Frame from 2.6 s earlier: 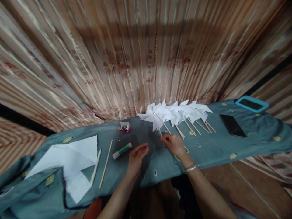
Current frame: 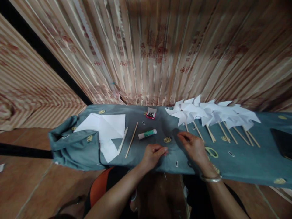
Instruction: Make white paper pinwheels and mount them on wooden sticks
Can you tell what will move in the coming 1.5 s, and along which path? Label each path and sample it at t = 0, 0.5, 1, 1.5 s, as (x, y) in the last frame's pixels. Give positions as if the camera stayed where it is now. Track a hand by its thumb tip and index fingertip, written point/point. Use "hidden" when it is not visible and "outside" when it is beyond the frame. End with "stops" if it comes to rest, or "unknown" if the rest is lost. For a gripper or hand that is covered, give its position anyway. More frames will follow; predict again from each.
left hand: (168, 149)/(168, 155) (167, 155)/(170, 154) (171, 159)/(173, 157) (176, 170)/(179, 165)

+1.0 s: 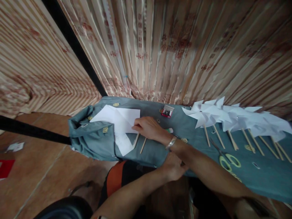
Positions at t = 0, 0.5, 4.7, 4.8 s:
square sheet of white paper: (127, 120) (128, 119) (129, 119) (133, 107)
left hand: (189, 160)/(190, 159) (195, 173)/(197, 168) unknown
right hand: (132, 129)/(134, 130) (130, 133)/(131, 131) (136, 118)/(136, 119) (140, 112)/(141, 114)

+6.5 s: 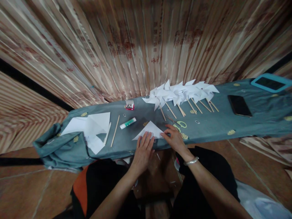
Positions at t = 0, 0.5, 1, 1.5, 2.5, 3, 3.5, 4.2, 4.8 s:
square sheet of white paper: (150, 131) (150, 131) (150, 132) (151, 133) (154, 130) (150, 134) (152, 136) (148, 132) (147, 132)
left hand: (151, 149)/(155, 137) (153, 151)/(152, 137) (154, 152)/(153, 137) (140, 154)/(140, 141) (152, 144)/(159, 133) (148, 142)/(150, 143) (143, 146)/(149, 141) (140, 141)/(142, 143) (138, 138)/(140, 130)
right hand: (161, 133)/(163, 135) (161, 131)/(163, 134) (156, 135)/(160, 129) (172, 135)/(171, 130) (167, 140)/(165, 141) (166, 142)/(155, 136) (165, 141)/(159, 138) (161, 132)/(159, 133) (158, 129)/(159, 131)

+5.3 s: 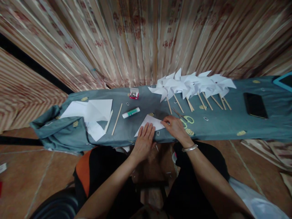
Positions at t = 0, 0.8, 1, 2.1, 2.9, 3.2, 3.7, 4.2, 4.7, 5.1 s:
square sheet of white paper: (150, 123) (150, 122) (150, 122) (151, 125) (149, 124) (149, 125) (150, 118) (150, 123) (145, 121) (142, 120)
right hand: (162, 121)/(162, 123) (162, 120)/(162, 123) (160, 120)/(162, 121) (173, 125)/(172, 119) (159, 122)/(157, 119) (161, 121)/(159, 121) (165, 121)/(164, 121) (167, 124)/(166, 123) (166, 123)/(161, 123) (169, 117)/(164, 114)

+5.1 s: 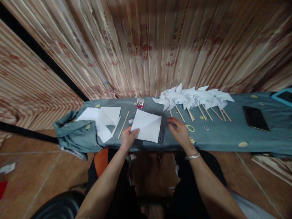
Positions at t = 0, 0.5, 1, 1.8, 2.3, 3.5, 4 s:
square sheet of white paper: (146, 126) (152, 122) (150, 111) (154, 111) (156, 112) (157, 114) (158, 115)
green-handled scissors: (187, 127) (184, 128) (186, 138) (172, 141) stops
left hand: (140, 129)/(139, 128) (145, 126)/(144, 124) (143, 114)/(141, 112) (147, 115)/(146, 113) (148, 116)/(147, 114) (150, 118)/(148, 115) (151, 119)/(149, 116)
right hand: (170, 124)/(167, 121) (185, 130)/(186, 127) (185, 139)/(186, 136) (173, 148)/(166, 141) (171, 148)/(165, 141) (168, 146)/(164, 141) (168, 147)/(165, 141)

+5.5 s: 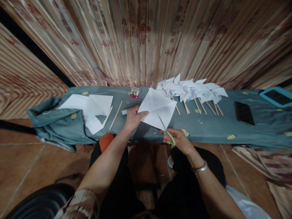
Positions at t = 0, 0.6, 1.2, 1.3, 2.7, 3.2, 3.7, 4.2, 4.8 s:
square sheet of white paper: (157, 109) (157, 109) (158, 109) (158, 109) (151, 118) (158, 129) (159, 108) (147, 108) (136, 101)
green-handled scissors: (167, 132) (167, 132) (167, 132) (167, 132) (189, 123) (176, 121) (174, 113) (163, 116) (152, 137)
left hand: (149, 113)/(147, 111) (150, 113)/(148, 112) (150, 114)/(148, 112) (150, 114)/(148, 113) (143, 119)/(141, 116) (148, 122)/(145, 114) (158, 123)/(152, 114) (150, 117)/(145, 113) (139, 108)/(134, 104)
right hand: (162, 138)/(160, 135) (162, 138)/(160, 135) (162, 138)/(160, 135) (162, 138)/(161, 136) (179, 126)/(180, 120) (168, 127)/(171, 121) (166, 113)/(168, 111) (156, 116)/(158, 114) (145, 140)/(145, 140)

